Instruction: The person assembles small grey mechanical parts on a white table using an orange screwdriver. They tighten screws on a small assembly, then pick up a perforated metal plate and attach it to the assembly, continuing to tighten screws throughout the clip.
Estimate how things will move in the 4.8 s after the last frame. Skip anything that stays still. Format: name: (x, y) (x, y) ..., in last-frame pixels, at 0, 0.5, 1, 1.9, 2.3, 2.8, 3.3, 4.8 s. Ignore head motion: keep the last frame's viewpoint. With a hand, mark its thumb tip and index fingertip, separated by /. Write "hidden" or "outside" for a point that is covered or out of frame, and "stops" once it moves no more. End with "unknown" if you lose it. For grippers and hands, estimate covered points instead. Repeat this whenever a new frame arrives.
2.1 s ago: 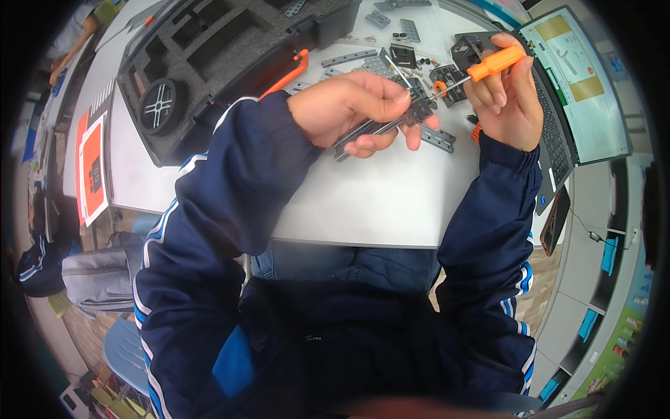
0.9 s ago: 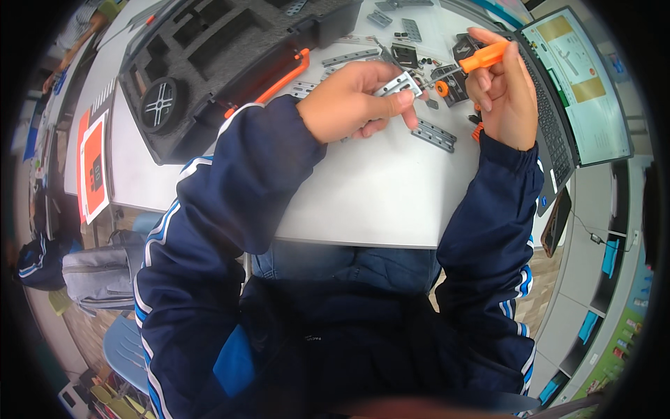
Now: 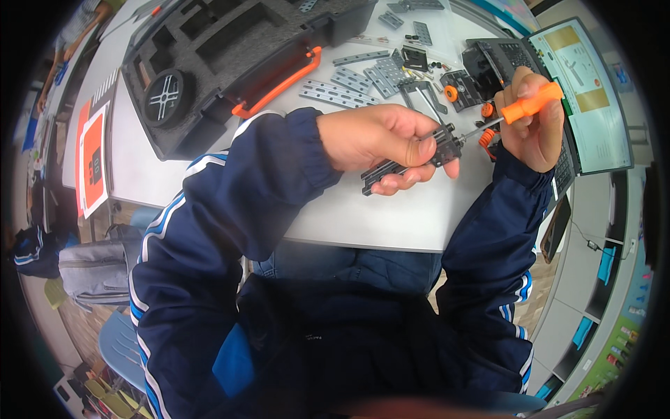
orange-handled screwdriver: (515, 112) (489, 77) (486, 75) (478, 71) (484, 72) (489, 73) (485, 85) (493, 87)
grey perforated metal assembly: (422, 155) (412, 99) (407, 97) (412, 104) (413, 103) (414, 100) (411, 109) (403, 147)
left hand: (446, 151)/(450, 178) (431, 120)/(420, 109) (429, 117)/(411, 99) (436, 126)/(411, 104) (436, 125)/(417, 101) (443, 123)/(418, 109) (443, 127)/(414, 138) (435, 113)/(430, 157)
right hand: (558, 103)/(516, 87) (514, 61)/(492, 61) (509, 55)/(483, 49) (513, 55)/(468, 46) (520, 56)/(480, 39) (528, 66)/(505, 39) (518, 62)/(497, 55) (526, 78)/(492, 66)

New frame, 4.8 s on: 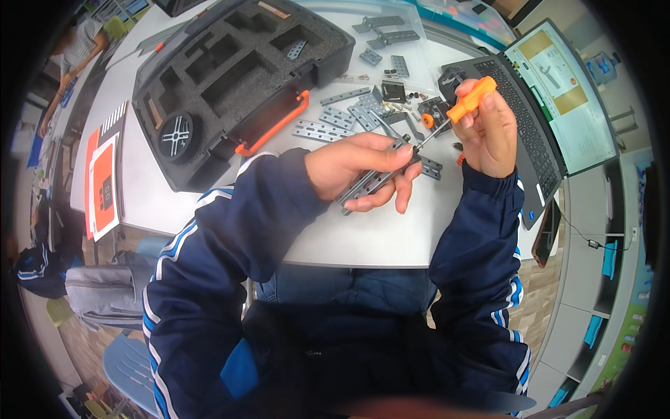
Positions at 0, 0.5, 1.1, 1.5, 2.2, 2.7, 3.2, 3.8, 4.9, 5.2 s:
orange-handled screwdriver: (460, 110) (456, 108) (445, 104) (456, 104) (446, 114) (450, 108) (456, 116) (458, 121) (445, 109) (451, 110)
grey perforated metal assembly: (381, 175) (389, 155) (389, 140) (372, 164) (391, 147) (379, 164) (377, 176) (385, 184) (386, 135) (391, 140)
left hand: (406, 143)/(406, 181) (417, 150)/(410, 173) (410, 148)/(394, 170) (401, 125)/(395, 166) (417, 160)/(388, 178) (403, 131)/(402, 171) (402, 133)/(400, 181) (411, 142)/(409, 193) (404, 155)/(374, 151) (410, 158)/(381, 154)
right hand: (489, 96)/(458, 91) (475, 86)/(455, 91) (463, 80)/(450, 86) (487, 91)/(457, 75) (455, 84)/(458, 105) (487, 83)/(457, 76) (494, 101)/(468, 92) (496, 98)/(464, 96) (466, 82)/(463, 100) (480, 80)/(459, 88)

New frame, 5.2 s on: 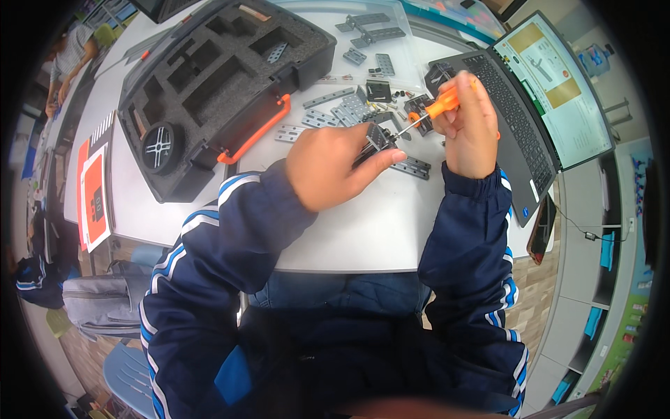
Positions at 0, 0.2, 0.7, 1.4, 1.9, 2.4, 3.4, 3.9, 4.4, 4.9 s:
orange-handled screwdriver: (437, 108) (445, 105) (461, 125) (456, 119) (462, 141) (458, 136) (436, 109) (437, 111) (462, 122) (459, 125)
grey perforated metal assembly: (375, 141) (375, 146) (361, 182) (376, 198) (378, 194) (384, 180) (380, 146) (384, 156) (382, 188) (383, 195)
left hand: (395, 159)/(366, 156) (402, 159)/(379, 170) (384, 133)/(375, 200) (388, 169)/(402, 211) (394, 196)/(408, 217) (401, 194)/(408, 203) (391, 166)/(383, 158) (397, 171)/(392, 175) (395, 166)/(412, 201) (391, 181)/(403, 208)
right hand: (467, 75)/(445, 85) (493, 81)/(450, 66) (515, 121)/(478, 95) (492, 111)/(459, 86) (492, 136)/(487, 105) (485, 132)/(476, 98) (453, 91)/(453, 81) (446, 85)/(449, 84) (505, 102)/(473, 80) (489, 106)/(455, 97)

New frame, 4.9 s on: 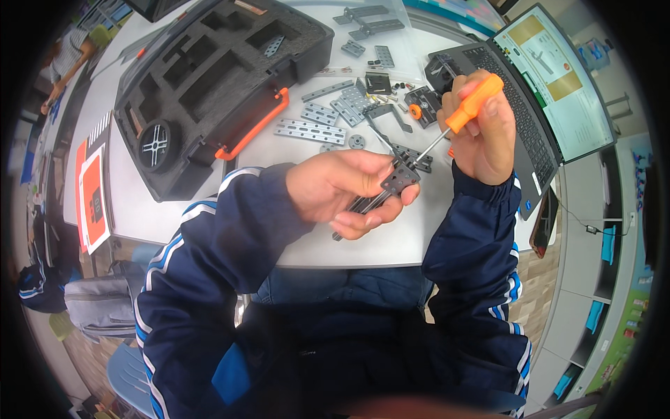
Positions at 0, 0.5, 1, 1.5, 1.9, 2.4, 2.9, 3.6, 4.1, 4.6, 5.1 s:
orange-handled screwdriver: (462, 117) (444, 101) (436, 101) (442, 105) (460, 118) (451, 110) (434, 99) (455, 102) (451, 99) (438, 102) (433, 98)
grey perforated metal assembly: (385, 189) (379, 168) (378, 153) (381, 157) (385, 177) (381, 171) (376, 127) (383, 161) (387, 163) (381, 155) (381, 145)
left hand: (393, 174)/(406, 202) (393, 152)/(404, 174) (392, 147)/(399, 166) (397, 150)/(402, 170) (396, 160)/(399, 195) (400, 154)/(405, 182) (386, 137)/(377, 140) (405, 160)/(415, 174) (414, 169)/(413, 174) (401, 168)/(389, 164) (398, 159)/(389, 153)
right hand: (493, 98)/(457, 88) (460, 76)/(443, 82) (446, 76)/(449, 91) (455, 73)/(444, 78) (501, 104)/(465, 85) (479, 88)/(452, 86) (441, 75)/(446, 88) (487, 83)/(455, 78) (479, 83)/(447, 79) (445, 74)/(444, 87) (447, 71)/(434, 59)

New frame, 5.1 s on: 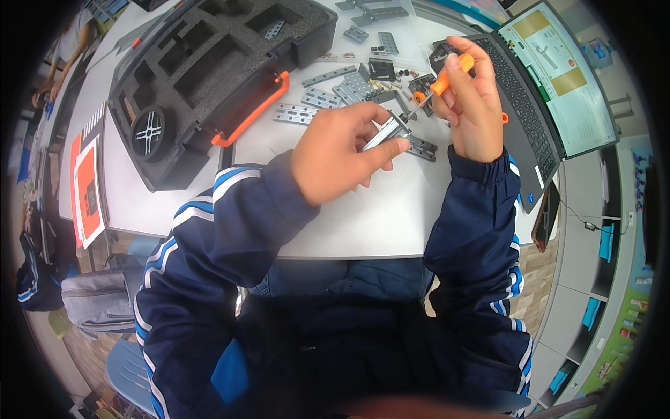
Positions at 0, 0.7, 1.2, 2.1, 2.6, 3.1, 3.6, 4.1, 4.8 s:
orange-handled screwdriver: (440, 86) (443, 87) (454, 115) (454, 91) (457, 61) (464, 111) (480, 101) (461, 79) (460, 76)
grey perforated metal assembly: (385, 132) (380, 127) (377, 173) (386, 134) (383, 123) (382, 134) (382, 139) (387, 131) (387, 129)
left hand: (403, 147)/(393, 140) (402, 129)/(399, 149) (406, 154)/(409, 184) (402, 140)/(410, 155) (396, 139)/(415, 140) (396, 157)/(418, 137) (396, 162)/(419, 133) (404, 151)/(421, 150) (403, 148)/(420, 147)
right hand: (455, 58)/(441, 46) (463, 62)/(447, 37) (518, 100)/(492, 63) (488, 67)/(461, 41) (503, 58)/(451, 26) (499, 131)/(449, 58) (513, 108)/(470, 67) (514, 75)/(467, 40) (512, 64)/(450, 28)

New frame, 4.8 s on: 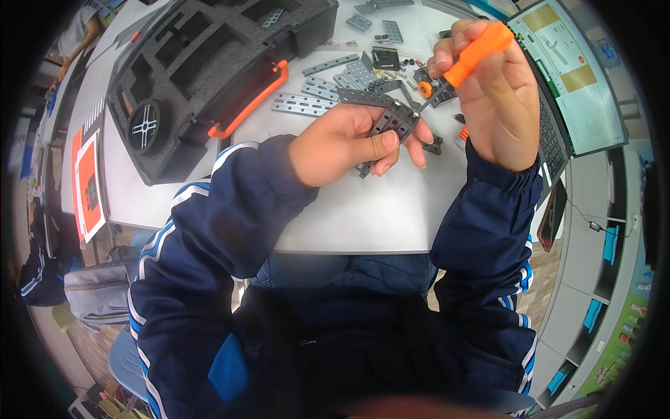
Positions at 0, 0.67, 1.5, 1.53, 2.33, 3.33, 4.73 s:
orange-handled screwdriver: (467, 65) (462, 62) (463, 63) (461, 61) (455, 49) (462, 58) (448, 87)
grey perforated metal assembly: (389, 119) (390, 119) (387, 116) (388, 116) (382, 110) (384, 112) (373, 94)
left hand: (406, 140)/(425, 139) (402, 139)/(422, 137) (405, 133)/(419, 135) (405, 133)/(419, 136) (401, 121)/(417, 124) (403, 130)/(417, 130) (390, 106)/(403, 101)
right hand: (523, 55)/(457, 14) (493, 55)/(461, 20) (486, 49)/(455, 13) (487, 51)/(457, 16) (471, 44)/(442, 19) (484, 60)/(443, 30) (406, 87)/(403, 77)

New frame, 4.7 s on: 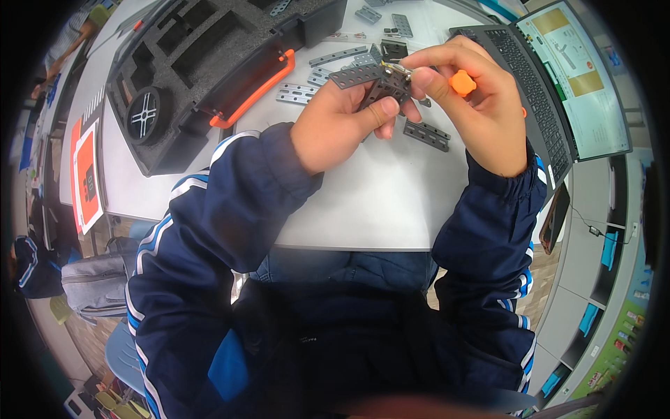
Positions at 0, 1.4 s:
orange-handled screwdriver: (461, 84) (445, 96)
left hand: (401, 100)/(413, 96) (405, 101)/(415, 111)

